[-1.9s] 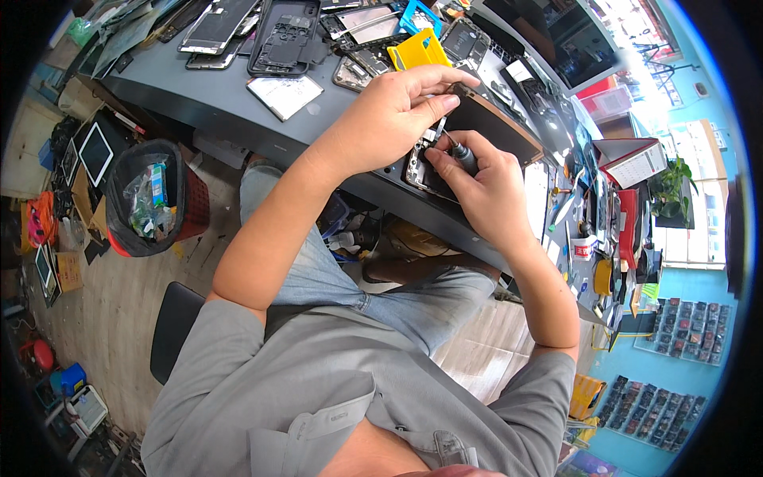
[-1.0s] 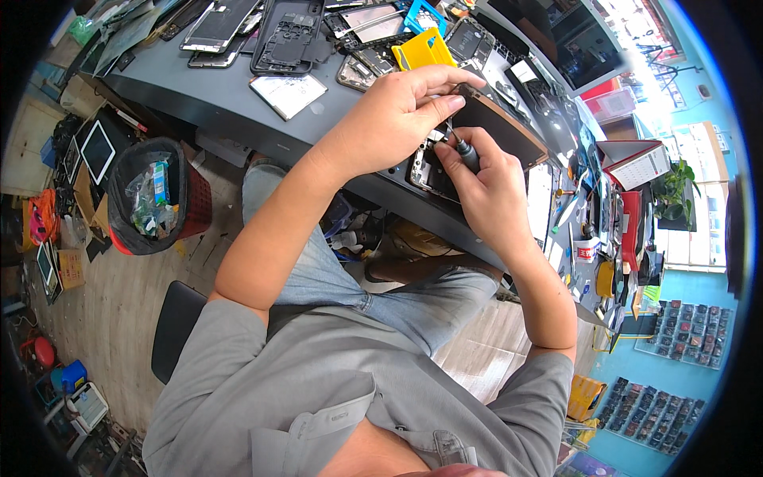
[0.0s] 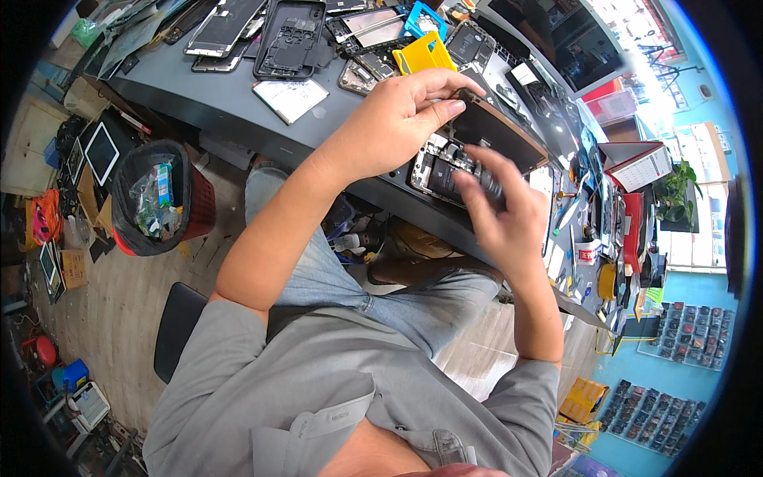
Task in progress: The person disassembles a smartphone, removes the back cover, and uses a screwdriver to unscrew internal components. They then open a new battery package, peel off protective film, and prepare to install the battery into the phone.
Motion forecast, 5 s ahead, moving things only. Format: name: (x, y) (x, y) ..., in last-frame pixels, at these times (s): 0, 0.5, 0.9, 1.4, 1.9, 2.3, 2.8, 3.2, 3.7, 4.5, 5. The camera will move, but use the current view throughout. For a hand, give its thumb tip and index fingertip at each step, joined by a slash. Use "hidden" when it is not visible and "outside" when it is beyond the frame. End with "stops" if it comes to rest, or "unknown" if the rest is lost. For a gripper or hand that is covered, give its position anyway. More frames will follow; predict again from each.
old black phone screen assembly: (500, 128) (500, 109) (483, 51) (467, 44) (444, 36) (437, 29) (476, 48) (476, 48) (476, 48) (476, 48) hidden
small dark-handled screwdriver: (486, 182) (460, 219) (458, 213) (586, 216) (576, 229) (557, 245) stops
black plastic bag: hidden hidden hidden hidden hidden hidden (650, 281) (650, 281) (632, 284) (655, 353) (507, 357)
left hand: (464, 111)/(482, 95) (458, 75)/(472, 58) (457, 6)/outside (461, 2)/(464, 8) (463, 3)/(468, 9) (484, 10)/outside (479, 185)/(511, 186) (404, 217)/(430, 213) (411, 216)/(424, 213) (484, 330)/(503, 300) (480, 298)/(477, 303)
right hand: (451, 179)/(467, 153) (429, 214)/(459, 174) (426, 213)/(460, 176) (577, 214)/(571, 208) (561, 220)/(574, 212) (553, 221)/(571, 218) (593, 240)/(602, 235) (643, 289)/(640, 290) (649, 269)/(650, 272) (684, 344)/(688, 334) (529, 341)/(560, 337)

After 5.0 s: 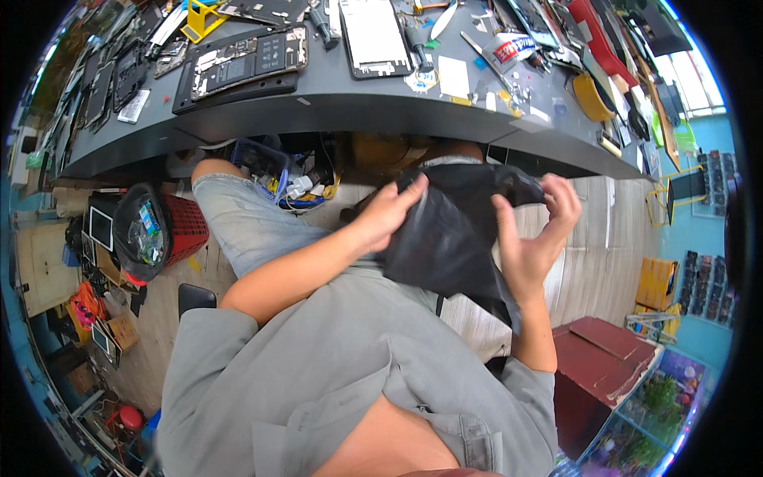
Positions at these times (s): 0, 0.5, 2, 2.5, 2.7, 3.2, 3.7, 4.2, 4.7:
black plastic bag: (451, 229) (398, 223) (382, 201) (390, 221) (406, 213) (396, 214) (377, 213) (377, 216) (383, 212)
gray and red cardboard box: hidden hidden hidden hidden hidden (413, 229) (446, 219) (459, 223) (468, 233)
left hand: (423, 176)/(436, 186) (392, 167)/(405, 191) (359, 151)/(398, 167) (372, 156)/(388, 161) (376, 229)/(373, 161) (343, 283)/(363, 262) (349, 281)/(361, 260) (336, 276)/(348, 255) (337, 282)/(350, 260)
right hand: (499, 202)/(537, 180) (417, 221)/(424, 190) (392, 212)/(408, 211) (385, 215)/(390, 161) (407, 223)/(412, 157) (426, 208)/(427, 182) (462, 241)/(473, 199) (484, 248)/(509, 209) (483, 264)/(521, 226)

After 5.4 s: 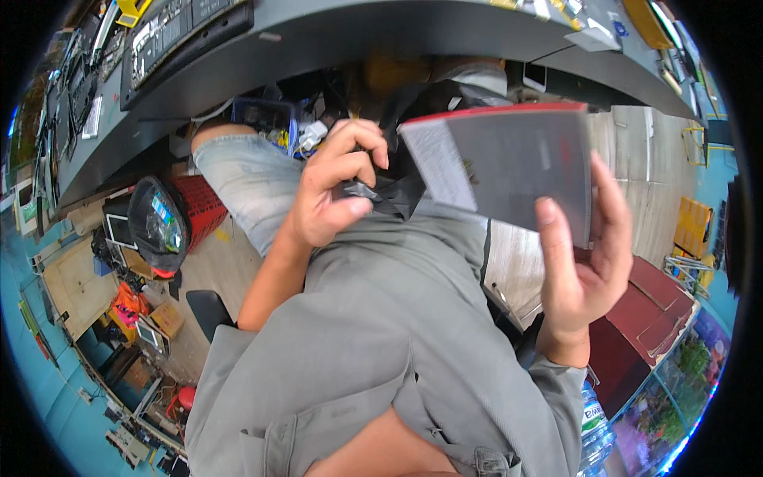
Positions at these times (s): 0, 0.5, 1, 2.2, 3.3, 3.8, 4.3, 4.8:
black plastic bag: (403, 167) (428, 114) stops
gray and red cardboard box: (503, 165) (441, 175) (441, 192) (410, 192) (397, 192) (393, 186) (392, 171) (396, 151)
silver-backed replacement screen with flex cable: hidden hidden hidden hidden (417, 200) (422, 193) (540, 227) (578, 180)
left hand: (374, 217)/(367, 182) (442, 217)/(423, 122) (428, 209)/(428, 140) (426, 217)/(397, 137) (417, 186)/(376, 137) (418, 186)/(365, 126) (412, 176)/(353, 119) (402, 176)/(348, 117)
right hand: (540, 204)/(583, 149) (460, 207)/(475, 162) (483, 214)/(478, 169) (448, 227)/(441, 155) (440, 224)/(447, 209) (451, 227)/(456, 217) (602, 297)/(624, 272) (663, 250)/(667, 230)

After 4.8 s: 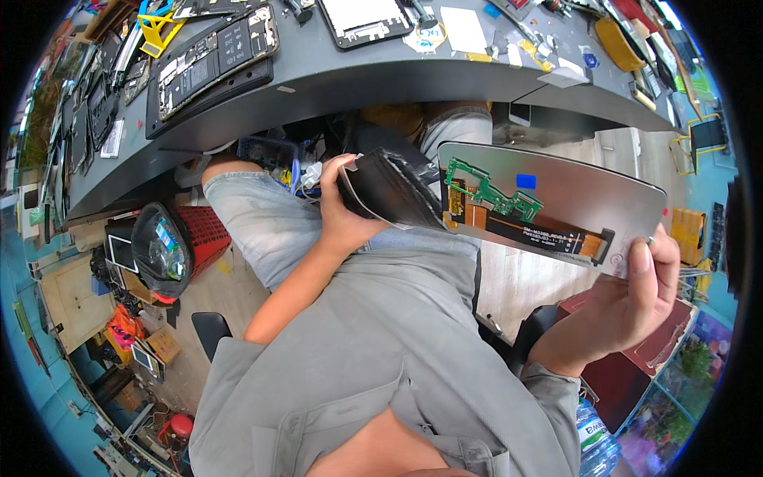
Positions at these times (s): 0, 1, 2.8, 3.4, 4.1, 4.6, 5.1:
gray and red cardboard box: (391, 191) (318, 315) (379, 276) (277, 156) (126, 255) (156, 260) (156, 260)
silver-backed replacement screen with flex cable: (551, 207) (458, 199) (480, 161) (499, 138) (455, 138) (392, 175) (334, 182)
small tape strip with blue tab: (526, 181) (440, 187) (465, 150) (490, 132) (442, 135) (376, 185) (310, 211)
left hand: (397, 214)/(348, 160) (387, 207)/(420, 211) (376, 155)/(403, 195) (288, 125)/(276, 109) (148, 240)/(148, 243) (152, 240)/(137, 245) (328, 244)/(345, 199)
right hand: (635, 257)/(637, 239) (537, 192)/(534, 184) (520, 164)/(515, 151) (541, 138)/(533, 122) (483, 121)/(476, 105) (420, 158)/(423, 131) (357, 175)/(371, 118)

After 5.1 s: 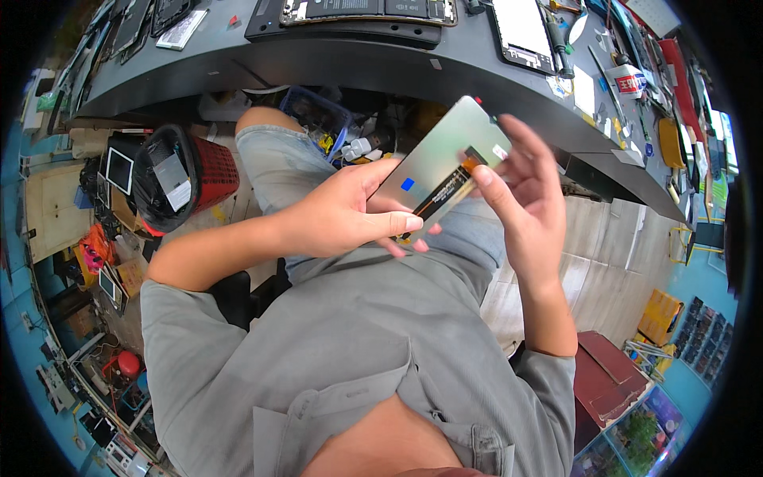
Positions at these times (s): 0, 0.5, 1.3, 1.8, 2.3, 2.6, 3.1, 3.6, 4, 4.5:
silver-backed replacement screen with flex cable: (444, 167) (461, 149) (458, 156) (453, 142) (435, 153) (432, 161) (435, 171) (437, 174) (436, 170) (434, 182)
small tape strip with blue tab: (408, 185) (428, 187) (448, 185) (460, 184) hidden hidden hidden hidden hidden hidden
left hand: (420, 222)/(435, 186) (420, 215)/(432, 172) (413, 192)/(420, 157) (405, 186)/(405, 148) (418, 200)/(432, 161) (424, 198)/(439, 153) (422, 200)/(438, 161) (424, 206)/(444, 169) (423, 205)/(443, 163) (419, 223)/(439, 176)
right hand: (476, 171)/(499, 128) (432, 198)/(449, 181) (435, 193)/(447, 198) (471, 198)/(476, 200) (524, 159)/(533, 161) (486, 173)/(485, 147) (477, 178)/(474, 160) (476, 175)/(478, 165) (483, 184)/(480, 161) (478, 192)/(478, 176)

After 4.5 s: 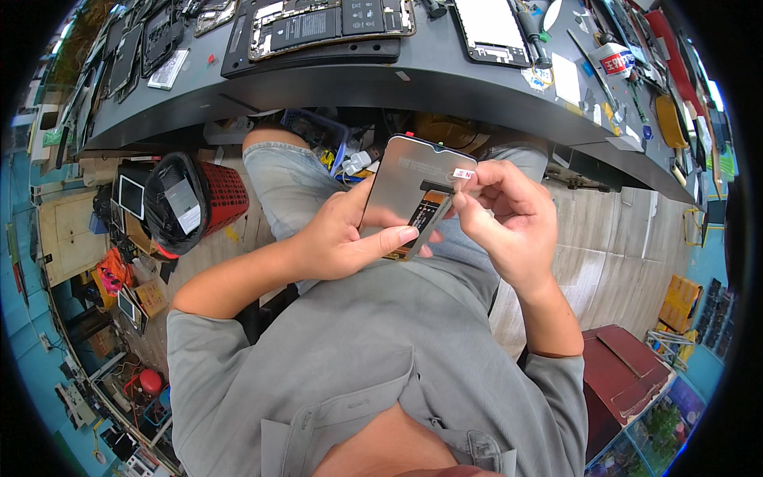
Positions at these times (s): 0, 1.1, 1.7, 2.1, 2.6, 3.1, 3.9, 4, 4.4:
silver-backed replacement screen with flex cable: (415, 194) (384, 191) (379, 214) (372, 220) (371, 226) (370, 224) (382, 206) stops
left hand: (405, 235)/(423, 187) (383, 211)/(395, 160) (383, 220)/(403, 175) (385, 225)/(405, 192) (385, 228)/(404, 196) (371, 215)/(400, 167) (380, 209)/(404, 159) stops
right hand: (458, 200)/(457, 184) (413, 198)/(420, 174) (399, 204)/(406, 187) (398, 207)/(406, 193) (399, 210)/(401, 198) (399, 207)/(404, 191) (405, 197)/(419, 174) stops

